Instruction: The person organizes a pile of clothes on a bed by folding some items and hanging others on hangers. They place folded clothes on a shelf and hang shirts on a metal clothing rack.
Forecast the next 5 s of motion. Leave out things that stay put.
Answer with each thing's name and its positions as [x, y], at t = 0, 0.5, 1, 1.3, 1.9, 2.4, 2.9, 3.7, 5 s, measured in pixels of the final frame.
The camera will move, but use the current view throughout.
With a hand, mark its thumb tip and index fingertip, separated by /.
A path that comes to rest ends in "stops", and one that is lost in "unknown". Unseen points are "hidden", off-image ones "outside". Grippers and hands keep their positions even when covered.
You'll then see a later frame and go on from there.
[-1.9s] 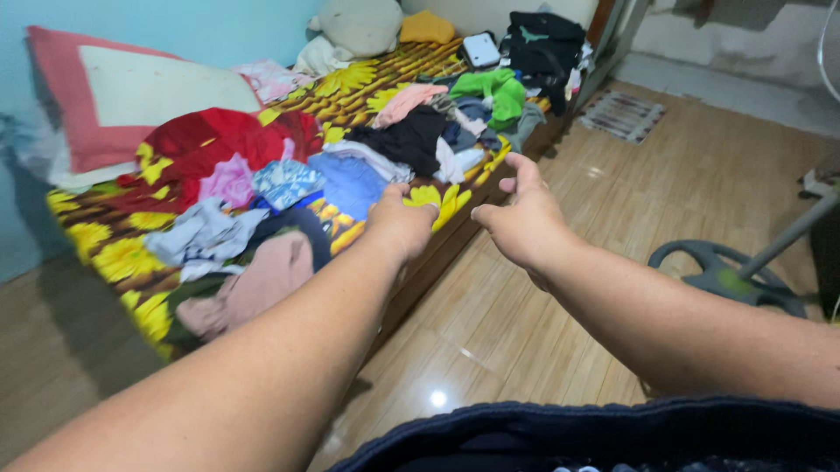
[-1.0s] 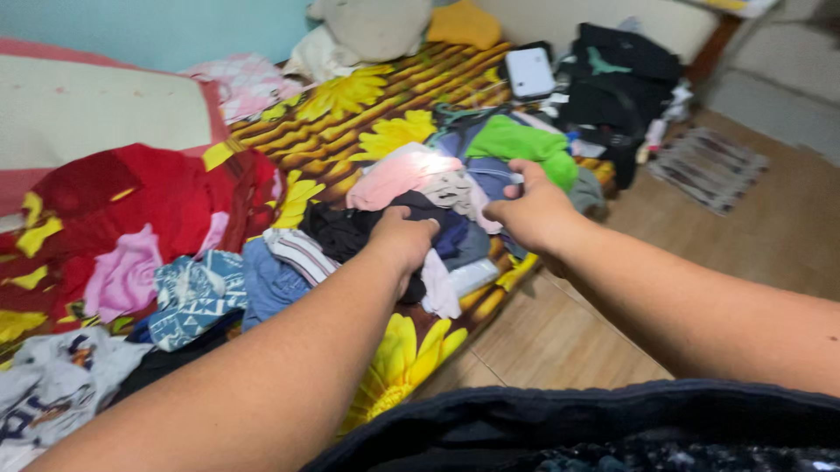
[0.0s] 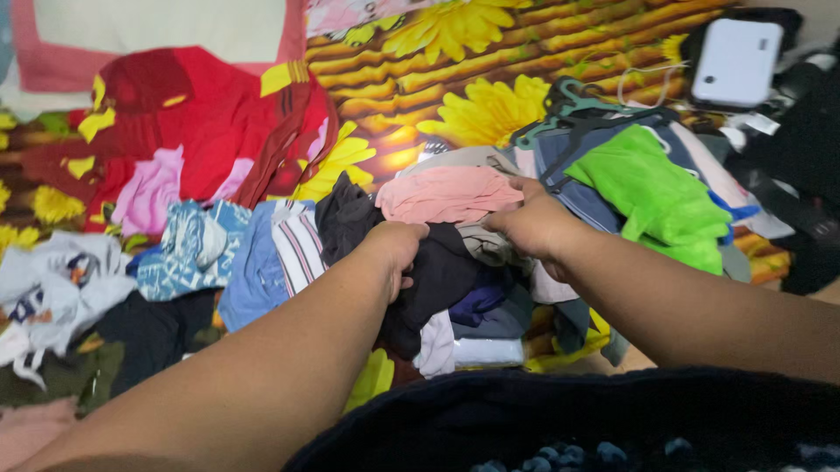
white striped shirt: [298, 245] [298, 245] [313, 260] [344, 232] [387, 183] [610, 145] [599, 195] [528, 195] [609, 204]
peach garment: [446, 194] [446, 194] [446, 194] [446, 194] [446, 194] [446, 194] [437, 195] [175, 224] [287, 260]
khaki garment: [483, 240] [483, 240] [483, 240] [483, 240] [483, 240] [483, 240] [514, 212] [352, 217] [316, 272]
left hand: [426, 226]/[417, 236] [348, 281]/[327, 293] [340, 296]/[328, 290] [379, 309]/[373, 288] [342, 265]/[346, 269] [450, 250]/[437, 257] [509, 245]/[498, 187] [199, 149]/[169, 130] [432, 280]/[415, 286]
right hand: [484, 223]/[512, 180] [427, 259]/[442, 211] [338, 274]/[365, 240] [355, 268]/[374, 243] [387, 196]/[386, 153] [617, 162]/[634, 123] [614, 208]/[625, 171] [530, 217]/[548, 183] [618, 218]/[629, 186]

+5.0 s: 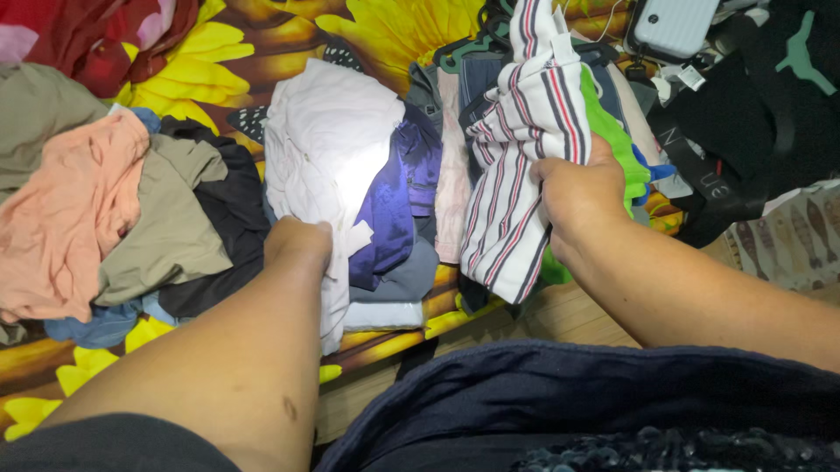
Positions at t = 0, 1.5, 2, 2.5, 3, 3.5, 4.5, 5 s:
white striped shirt: [528, 151] [347, 181] [346, 181] [356, 201] [264, 70] hidden hidden hidden
stack of folded clothes: [367, 216] [367, 216] [365, 289] [371, 314] [323, 258] outside outside hidden
left hand: [319, 228]/[300, 234] [300, 141]/[251, 155] [295, 153]/[256, 185] [305, 187]/[294, 221] [130, 34]/[211, 93] unknown
right hand: [535, 169]/[553, 130] [390, 166]/[455, 152] [385, 173]/[378, 199] [394, 191]/[381, 218] [338, 46]/[330, 88] unknown

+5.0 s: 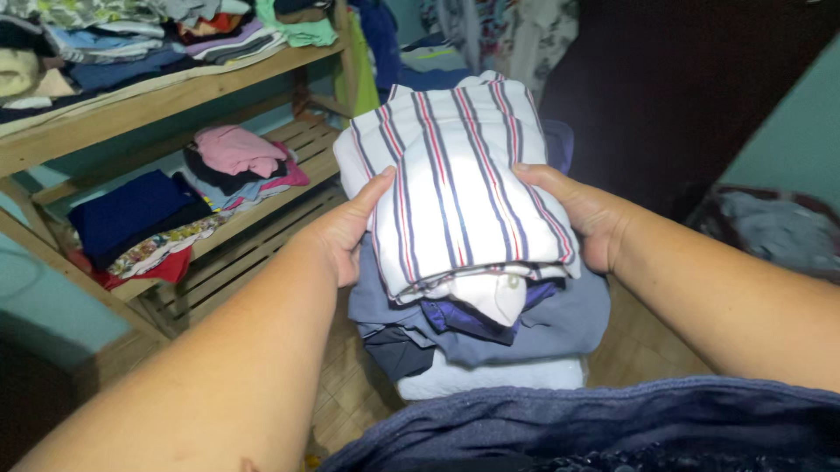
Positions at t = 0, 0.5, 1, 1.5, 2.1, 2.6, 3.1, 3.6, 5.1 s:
white striped shirt: [457, 184] [386, 102] [381, 77] [328, 105] [311, 103] [288, 103] [285, 113] [288, 105] [284, 105]
stack of folded clothes: [479, 328] [417, 215] [424, 156] [376, 158] [352, 149] [325, 143] [323, 151] [324, 142] [358, 92]
left hand: [389, 168]/[408, 203] [341, 94]/[355, 136] [344, 84]/[356, 118] [297, 107]/[300, 146] [286, 103]/[293, 127] [253, 102]/[268, 108] [276, 122]/[247, 131] [272, 137]/[302, 150] [255, 126]/[250, 148]
right hand: [512, 167]/[488, 202] [424, 83]/[415, 125] [406, 58]/[404, 95] [345, 88]/[343, 116] [328, 87]/[325, 111] [300, 81]/[294, 95] [308, 110]/[316, 103] [320, 108]/[325, 133] [309, 98]/[288, 76]

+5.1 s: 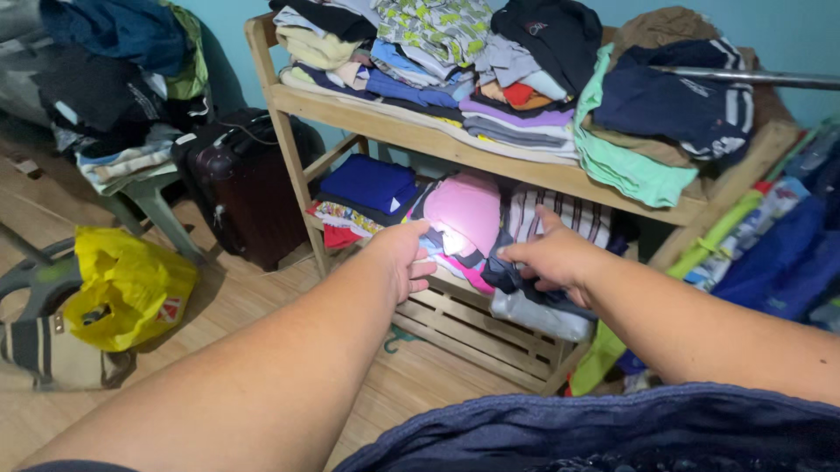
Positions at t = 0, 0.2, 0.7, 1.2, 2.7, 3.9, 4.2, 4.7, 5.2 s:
left hand: [426, 223]/[423, 233] [421, 255]/[414, 263] [301, 352]/[298, 344] outside unknown
right hand: [502, 255]/[542, 207] [526, 291]/[565, 230] [425, 342]/[465, 261] outside unknown

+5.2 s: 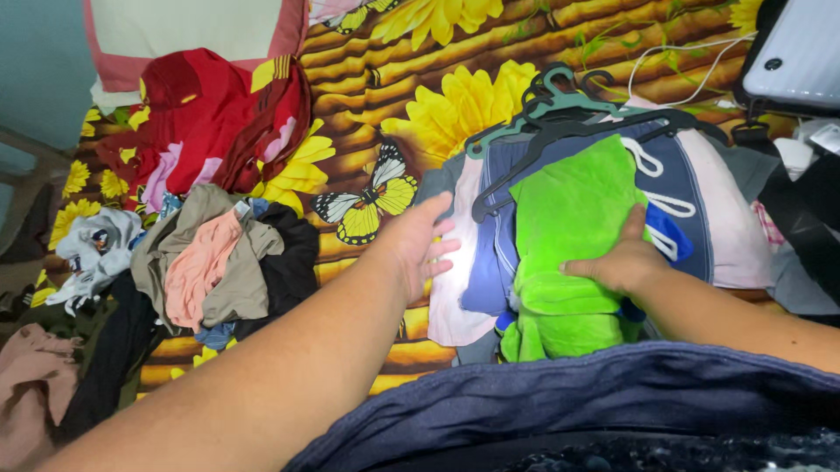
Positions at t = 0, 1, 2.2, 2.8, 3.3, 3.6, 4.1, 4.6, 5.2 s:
green fleece garment: [575, 243] [499, 267] [136, 130] [218, 173] [114, 316] outside outside outside outside
black plastic hanger: [564, 135] [597, 192] outside outside outside outside outside outside outside
left hand: [448, 199]/[446, 208] [484, 193]/[518, 210] [5, 150]/[24, 53] outside outside unknown
right hand: [565, 272]/[653, 204] [460, 283]/[451, 232] outside unknown

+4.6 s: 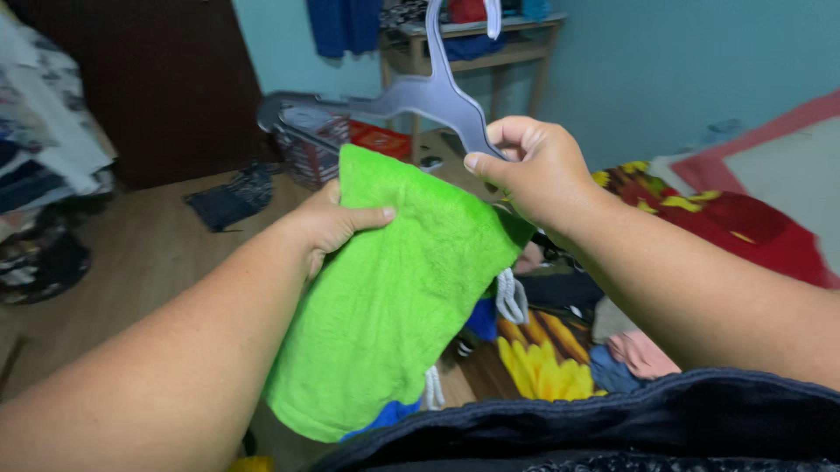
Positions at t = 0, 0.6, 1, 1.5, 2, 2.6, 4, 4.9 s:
green fleece garment: [387, 288] [377, 158] [283, 166] [215, 125] [131, 97] [14, 67] outside outside
black plastic hanger: [430, 100] [334, 58] [240, 71] [152, 53] [56, 24] outside outside outside
left hand: [393, 214]/[392, 192] [313, 99]/[290, 79] [237, 97]/[232, 107] [165, 56]/[166, 67] [77, 40]/[77, 42] outside outside outside
right hand: [468, 163]/[472, 154] [374, 73]/[380, 79] [278, 77]/[277, 77] [177, 62]/[179, 70] [113, 55]/[105, 54] outside outside outside

